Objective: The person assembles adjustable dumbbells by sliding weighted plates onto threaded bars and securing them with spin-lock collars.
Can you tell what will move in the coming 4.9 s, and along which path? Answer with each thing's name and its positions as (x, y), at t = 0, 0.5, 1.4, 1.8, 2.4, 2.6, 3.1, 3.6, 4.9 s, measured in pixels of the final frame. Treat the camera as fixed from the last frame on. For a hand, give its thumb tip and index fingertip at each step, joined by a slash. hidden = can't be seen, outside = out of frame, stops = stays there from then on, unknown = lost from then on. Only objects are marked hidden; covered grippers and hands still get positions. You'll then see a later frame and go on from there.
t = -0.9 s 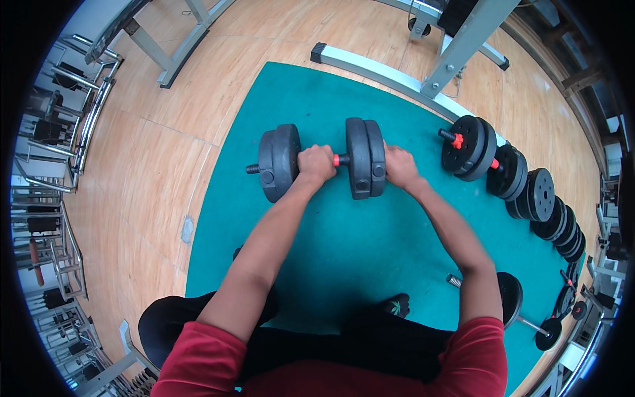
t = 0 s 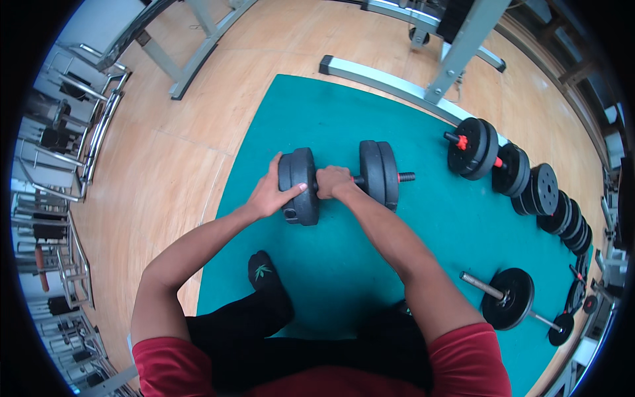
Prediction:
dark gray dumbbell with red-banded handle: (339, 182) (341, 175) (394, 124) (394, 122) (394, 123) (392, 129) (397, 114) stops
left hand: (305, 187)/(279, 153) (318, 173)/(293, 143) (381, 98)/(359, 78) (374, 119)/(354, 87) (372, 121)/(354, 89) (366, 133)/(350, 101) (379, 99)/(365, 75) stops
right hand: (324, 193)/(323, 184) (330, 183)/(328, 177) (385, 124)/(385, 118) (421, 122)/(425, 106) (416, 132)/(443, 116) (411, 148)/(440, 129) (420, 137)/(448, 123) (473, 148)/(506, 150) (469, 145)/(504, 143)

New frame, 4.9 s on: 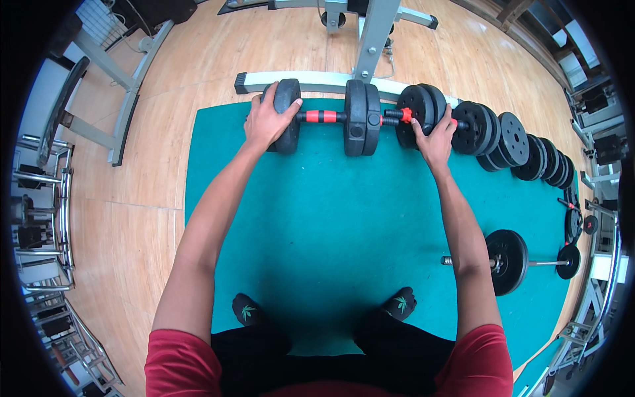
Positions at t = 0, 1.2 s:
left hand: (300, 102)/(273, 84) (291, 105)/(255, 85)

